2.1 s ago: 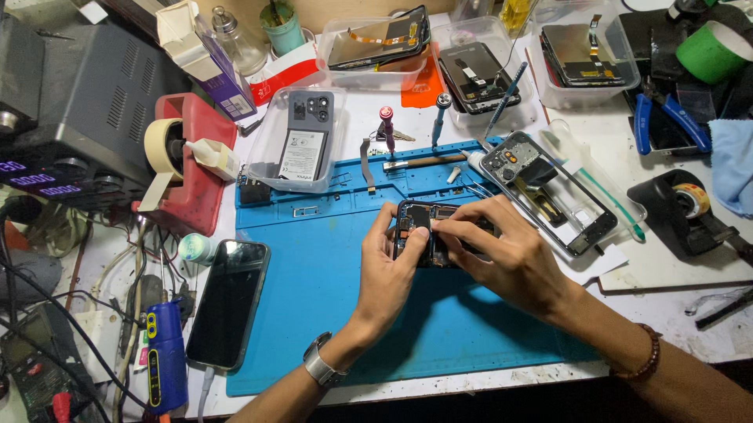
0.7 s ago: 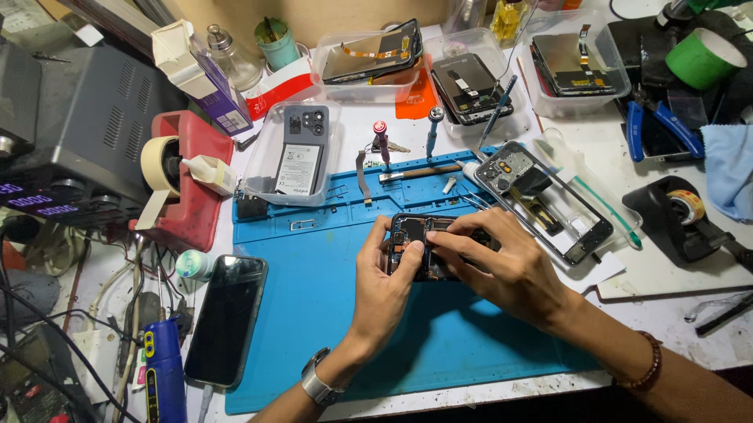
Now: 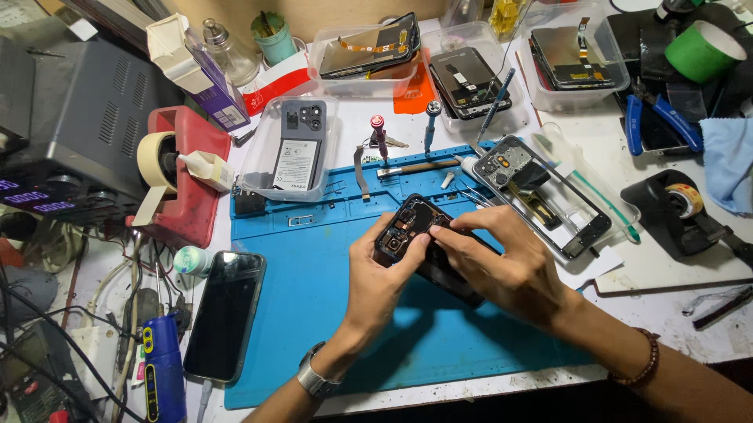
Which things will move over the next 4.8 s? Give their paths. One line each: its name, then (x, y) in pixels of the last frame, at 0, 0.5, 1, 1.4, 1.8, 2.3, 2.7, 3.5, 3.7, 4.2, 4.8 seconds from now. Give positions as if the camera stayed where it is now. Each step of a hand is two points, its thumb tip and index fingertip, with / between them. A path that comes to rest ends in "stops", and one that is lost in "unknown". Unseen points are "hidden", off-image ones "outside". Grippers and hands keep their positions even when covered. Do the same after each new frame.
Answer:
opened black smartphone body: (431, 253) (430, 269) (432, 278) (431, 284) (406, 247) (409, 228) (405, 241) (409, 244) (409, 251) (406, 257) (400, 250)
phone battery with white label: (295, 165) (295, 165) (295, 165) (295, 165) (295, 165) (295, 165) (295, 165) (295, 165) (295, 165) (294, 174) (264, 140)
left hand: (430, 242)/(427, 228) (435, 238)/(430, 236) (440, 245)/(434, 247) (437, 247)/(433, 247) (397, 214)/(397, 213) (433, 253)/(414, 215) (407, 224)/(399, 219) (410, 225)/(405, 219) (411, 226)/(409, 225) (419, 230)/(417, 227) (397, 224)/(402, 224)
right hand: (454, 249)/(437, 240) (448, 250)/(441, 247) (442, 247)/(439, 235) (442, 248)/(443, 241) (426, 263)/(410, 247) (437, 256)/(424, 241) (433, 274)/(425, 259) (466, 201)/(458, 186) (363, 209)/(355, 199) (294, 160)/(277, 177) (291, 121)/(258, 121)

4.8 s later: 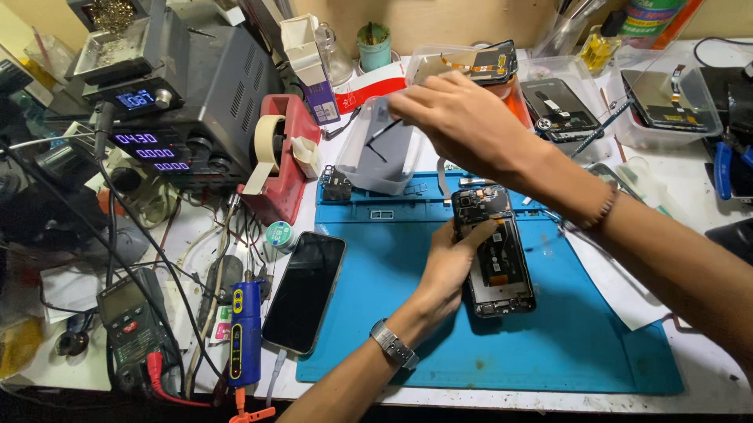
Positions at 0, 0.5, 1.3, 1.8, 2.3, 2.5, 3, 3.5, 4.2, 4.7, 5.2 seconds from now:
opened black smartphone body: (493, 251) (496, 252) (509, 243) (514, 247) (517, 246) (517, 248) (516, 239) (484, 222) (498, 220) (528, 248) (524, 255)
phone battery with white label: (384, 133) (534, 220) (508, 254) (510, 258) (515, 260) (515, 261) (513, 251) (482, 231) (497, 232) (526, 265) (522, 272)
left hand: (495, 226)/(496, 228) (491, 225)/(492, 222) (496, 264)/(497, 221) (522, 251)/(507, 218) (524, 252)/(514, 221) (527, 247)/(520, 228) (530, 244)/(511, 225) (493, 218)/(476, 204) (510, 221)/(495, 210) (545, 252)/(536, 238) (528, 235)/(529, 251)
right hand: (419, 118)/(388, 114) (552, 202)/(542, 223) (539, 253)/(528, 235) (550, 242)/(561, 256) (540, 248)/(518, 237) (539, 253)/(525, 246) (544, 236)/(535, 242) (543, 259)/(537, 252) (560, 239)/(554, 244) (545, 247)/(531, 237) (543, 256)/(531, 243)

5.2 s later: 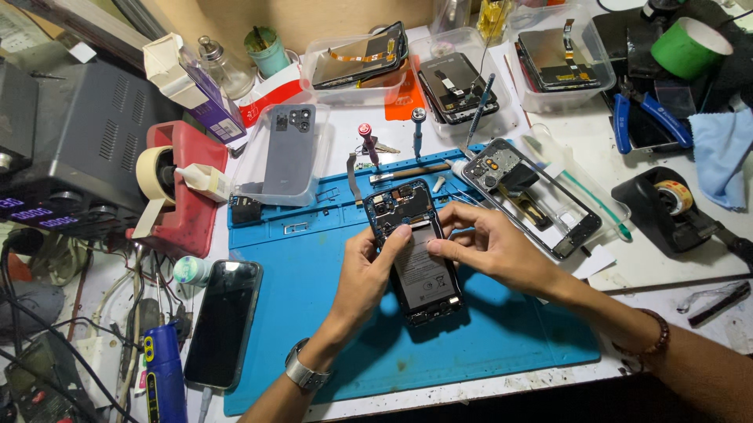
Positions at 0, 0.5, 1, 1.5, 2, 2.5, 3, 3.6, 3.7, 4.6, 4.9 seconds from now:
opened black smartphone body: (414, 253) (417, 255) (419, 260) (411, 246) (401, 248) (401, 258) (395, 250) (391, 251) (394, 251) (392, 256) (394, 247)
phone battery with white label: (420, 268) (423, 270) (424, 274) (417, 257) (406, 259) (403, 268) (397, 259) (395, 261) (398, 261) (394, 267) (396, 255)
left hand: (412, 233)/(418, 248) (415, 232)/(421, 249) (423, 236)/(430, 248) (405, 225)/(412, 234) (405, 248)/(404, 232) (404, 251)/(403, 242) (400, 242)/(396, 223) (414, 249)/(406, 225) (406, 247)/(400, 227) (376, 215)/(398, 227) (393, 246)/(385, 205)
right hand: (432, 251)/(423, 237) (436, 237)/(427, 240) (435, 234)/(434, 247) (432, 241)/(421, 224) (448, 206)/(445, 196) (503, 108)/(510, 97) (491, 170)/(518, 173) (442, 229)/(427, 227) (435, 236)/(429, 237) (456, 218)/(438, 212) (473, 209)/(466, 193)

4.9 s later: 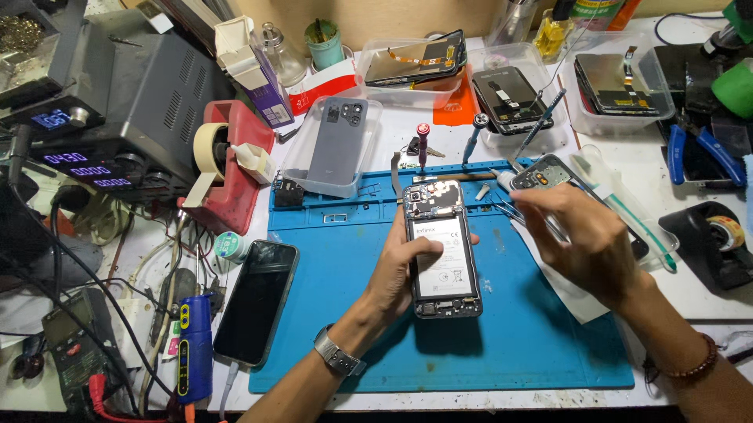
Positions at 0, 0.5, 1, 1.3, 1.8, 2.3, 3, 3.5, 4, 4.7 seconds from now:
opened black smartphone body: (441, 249) (422, 218) (425, 223) (444, 233) (473, 258) (479, 259) (460, 243) (443, 230) (464, 240) (490, 261)
phone battery with white label: (442, 257) (424, 229) (428, 233) (447, 242) (475, 269) (479, 270) (462, 256) (446, 241) (462, 240) hidden
phone midframe with camera cover: (576, 209) (573, 218) (563, 208) (505, 242) (478, 255) (480, 257) (460, 241) (443, 227) (464, 237) (490, 255)
left hand: (444, 248)/(434, 207) (416, 216)/(445, 207) (391, 207)/(442, 200) (420, 219)/(459, 217) (445, 236)/(481, 219) (441, 233)/(481, 221) (453, 239)/(453, 210) (433, 227)/(430, 194) (427, 215)/(457, 215) (485, 281)/(488, 238)
right hand: (526, 222)/(522, 204) (542, 218)/(569, 174) (537, 236)/(564, 160) (483, 270)/(510, 208) (454, 266)/(489, 215) (456, 270)/(472, 214) (483, 258)/(496, 196) (456, 315)/(450, 239) (496, 278)/(483, 269) (499, 269)/(506, 248)

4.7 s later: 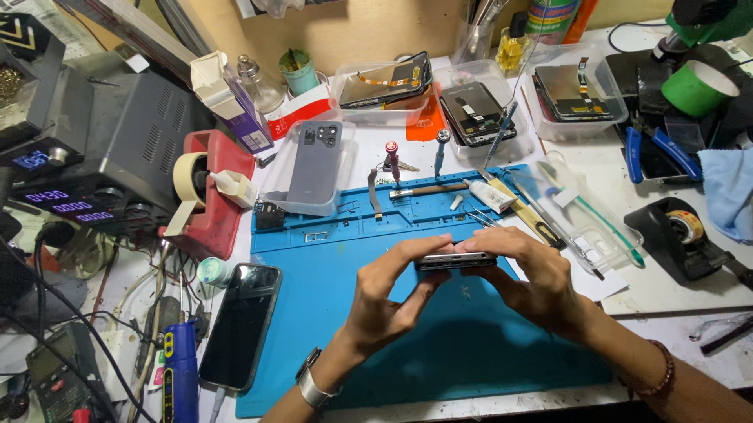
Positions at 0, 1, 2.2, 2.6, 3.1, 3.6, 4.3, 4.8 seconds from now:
opened black smartphone body: (454, 263) (453, 266) (448, 237) (443, 250) (445, 232) (448, 233) (443, 218) (453, 266)
phone midframe with camera cover: (454, 257) (453, 261) (448, 226) (443, 245) (445, 229) (446, 226) (443, 209) (453, 263)
left hand: (451, 283)/(449, 241) (439, 277)/(449, 257) (433, 255)/(436, 245) (439, 260)/(445, 249) (434, 251)/(427, 212) (423, 248)/(428, 235) (412, 233)/(413, 222) (438, 285)/(446, 265)
right hand: (464, 270)/(467, 250) (478, 270)/(473, 252) (500, 217)/(511, 195) (459, 252)/(449, 244) (476, 232)/(469, 232) (478, 226)/(474, 224) (488, 220)/(484, 208) (476, 286)/(486, 237)

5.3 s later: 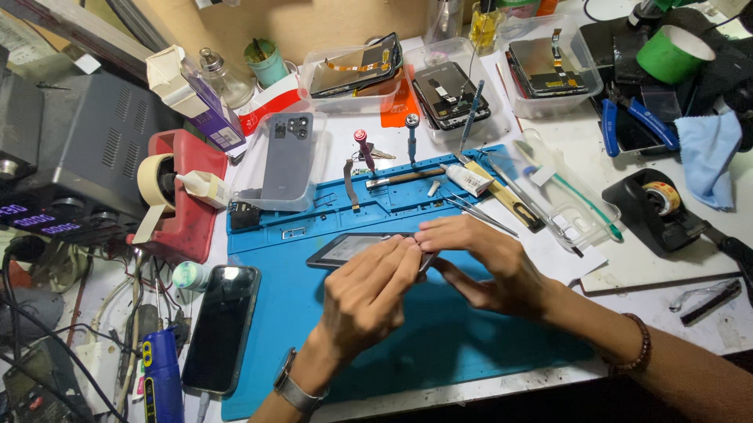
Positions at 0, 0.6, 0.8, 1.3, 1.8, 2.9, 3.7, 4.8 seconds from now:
opened black smartphone body: (365, 251) (406, 226) (402, 231) (406, 224) (403, 227) (422, 248) (396, 267) (397, 279)
phone battery with white label: (352, 248) hidden hidden hidden hidden (403, 258) (395, 280) (396, 294)
phone midframe with camera cover: (365, 248) (405, 221) (402, 227) (406, 219) (403, 222) (422, 246) (396, 267) (397, 279)
left hand: (408, 271)/(421, 255) (392, 238)/(384, 232) (397, 241)/(393, 237) (393, 240)/(387, 229) (397, 236)/(400, 223) (366, 215)/(383, 219) (406, 248)/(397, 209) (407, 250)/(407, 235)
right hand: (434, 271)/(424, 253) (430, 236)/(421, 216) (424, 236)/(411, 225) (433, 220)/(426, 217) (428, 231)/(420, 221) (432, 269)/(419, 277) (446, 218)/(441, 202) (472, 168)/(482, 190)

